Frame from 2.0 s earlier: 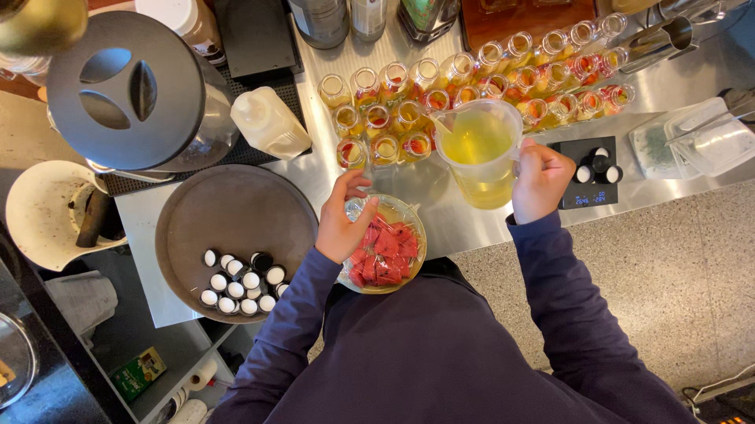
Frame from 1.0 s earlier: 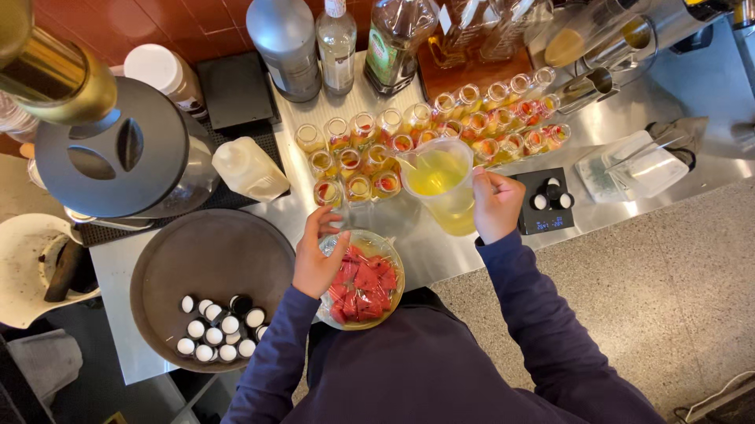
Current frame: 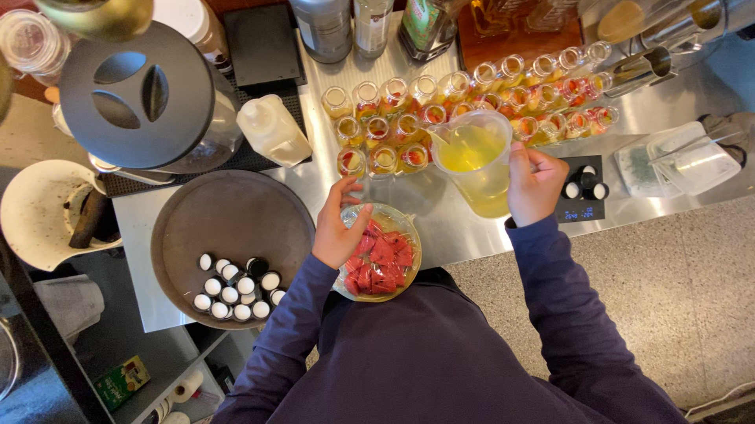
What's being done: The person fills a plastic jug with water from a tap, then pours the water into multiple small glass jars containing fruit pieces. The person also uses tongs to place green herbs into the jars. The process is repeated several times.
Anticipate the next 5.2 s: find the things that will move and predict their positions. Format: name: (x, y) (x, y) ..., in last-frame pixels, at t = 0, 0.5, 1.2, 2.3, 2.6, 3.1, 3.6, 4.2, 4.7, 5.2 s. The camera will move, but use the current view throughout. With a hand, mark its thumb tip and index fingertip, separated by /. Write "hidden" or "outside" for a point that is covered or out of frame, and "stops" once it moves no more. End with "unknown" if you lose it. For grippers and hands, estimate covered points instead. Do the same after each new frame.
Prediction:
clear plastic measuring jug: (477, 160) (476, 161) (479, 159) (477, 157) (481, 151) (465, 149) (456, 151) stops
right hand: (515, 145)/(509, 169) (516, 141)/(513, 166) (517, 139)/(514, 165) (517, 139)/(511, 160) (529, 139)/(524, 169) (508, 129)/(506, 159) (490, 128)/(491, 153) (486, 126)/(491, 156) (485, 124)/(498, 155) (486, 120)/(499, 152)

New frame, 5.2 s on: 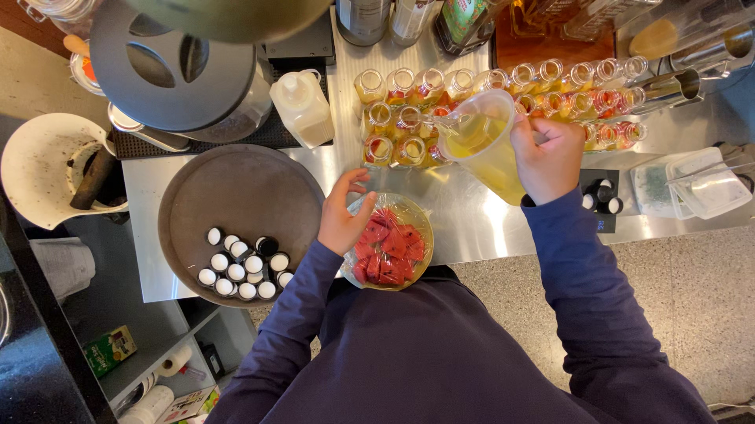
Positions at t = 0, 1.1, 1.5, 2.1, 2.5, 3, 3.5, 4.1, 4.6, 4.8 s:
clear plastic measuring jug: (484, 144) (480, 138) (478, 135) (476, 139) (476, 136) (478, 132) (469, 153) (492, 177) (505, 176) (492, 164)
left hand: (373, 198)/(363, 170) (372, 197)/(362, 171) (369, 197)/(361, 172) (370, 199)/(361, 175) (370, 199)/(361, 175) (371, 195)/(363, 174) (377, 188)/(377, 170) (507, 233)/(497, 184) (512, 223)/(501, 177) (509, 213)/(495, 165)
right hand: (519, 116)/(527, 150) (511, 109)/(515, 140) (507, 109)/(516, 142) (505, 109)/(515, 142) (505, 106)/(516, 141) (512, 108)/(516, 139) (526, 151)/(510, 161) (552, 184)/(539, 209) (600, 204)/(561, 205) (568, 177)/(541, 184)

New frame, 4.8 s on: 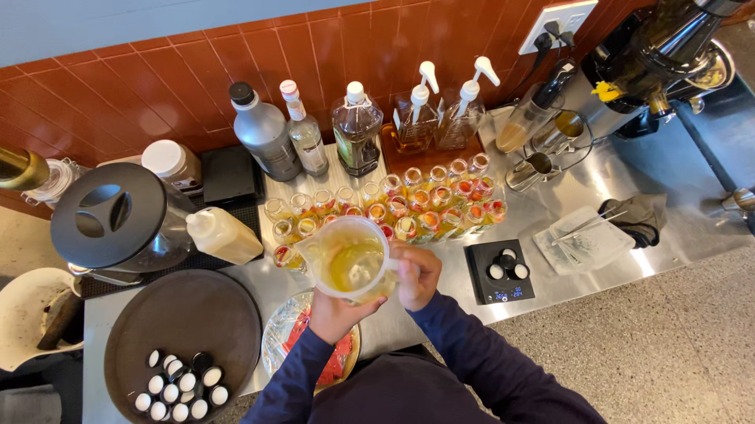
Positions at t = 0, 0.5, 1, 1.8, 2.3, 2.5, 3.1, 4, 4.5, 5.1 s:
clear plastic measuring jug: (353, 260) (364, 232) (373, 222) (385, 223) (372, 223) (352, 226) (316, 228) (305, 224) stops
left hand: (383, 298)/(363, 260) (264, 269)/(269, 260) (271, 275)/(271, 267) (295, 279)/(282, 245) stops
right hand: (402, 261)/(399, 269) (413, 222)/(407, 239) (419, 212)/(416, 232) (432, 217)/(432, 239) (418, 205)/(420, 230) (391, 205)/(398, 230) (340, 201)/(349, 224) (314, 195)/(327, 213) (309, 196)/(321, 212) (304, 197)/(322, 214)

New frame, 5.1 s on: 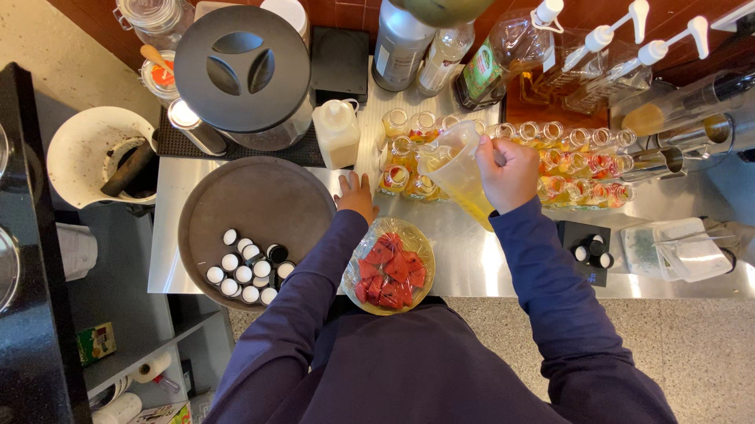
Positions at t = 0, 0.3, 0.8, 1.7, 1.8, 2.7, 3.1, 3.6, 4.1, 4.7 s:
clear plastic measuring jug: (460, 170) (460, 169) (457, 165) (454, 162) (453, 162) (452, 162) (452, 160) (472, 161) (527, 238) (617, 287)
left hand: (377, 211)/(364, 174) (377, 211)/(363, 174) (377, 209)/(363, 172) (378, 209)/(364, 172) (378, 209)/(364, 172) (378, 209)/(364, 172) (377, 208)/(363, 171) (373, 207)/(362, 170) (365, 204)/(352, 168) (404, 242)/(399, 225)
right hand: (483, 139)/(489, 164) (480, 137)/(484, 159) (476, 133)/(483, 156) (472, 127)/(478, 150) (470, 127)/(477, 149) (467, 124)/(474, 147) (471, 122)/(478, 145) (527, 143)/(524, 176) (588, 246)/(565, 247) (690, 307)/(661, 310)

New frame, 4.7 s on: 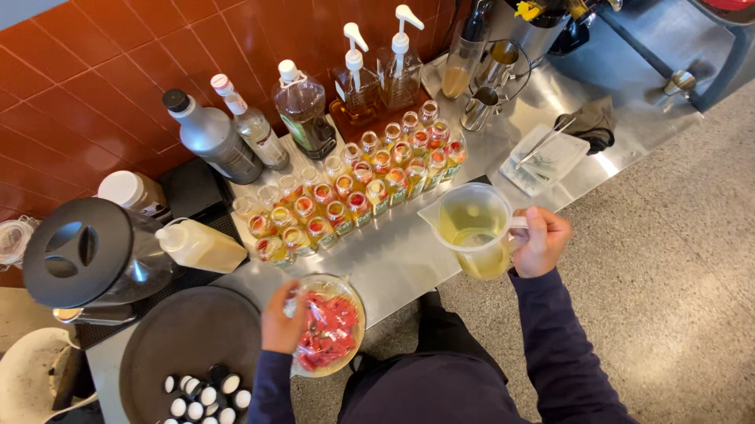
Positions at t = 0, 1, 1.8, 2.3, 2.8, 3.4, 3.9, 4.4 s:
clear plastic measuring jug: (474, 231) (497, 94) (487, 92) (491, 90) (489, 88) stops
left hand: (303, 294)/(296, 282) (418, 270)/(378, 239) (419, 268)/(376, 235) stops
right hand: (532, 213)/(519, 228) (517, 58)/(537, 78) (487, 68)/(514, 78) (482, 69)/(510, 76) (477, 67)/(504, 75) stops

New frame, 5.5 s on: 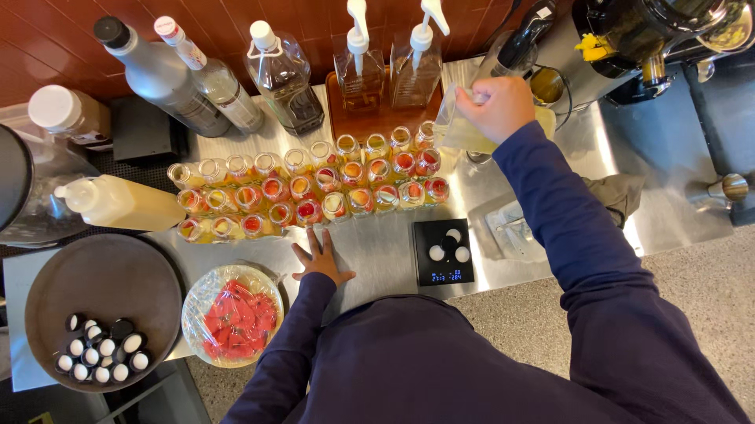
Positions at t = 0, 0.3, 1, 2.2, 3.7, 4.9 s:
clear plastic measuring jug: (472, 121) (471, 122) (468, 119) (478, 117) outside outside
left hand: (355, 276)/(325, 229) (356, 277)/(326, 230) (357, 278)/(327, 230) (354, 271)/(324, 224) outside outside
right hand: (459, 92)/(489, 110) (457, 93)/(486, 110) (452, 91)/(481, 107) (438, 94)/(465, 104) outside outside

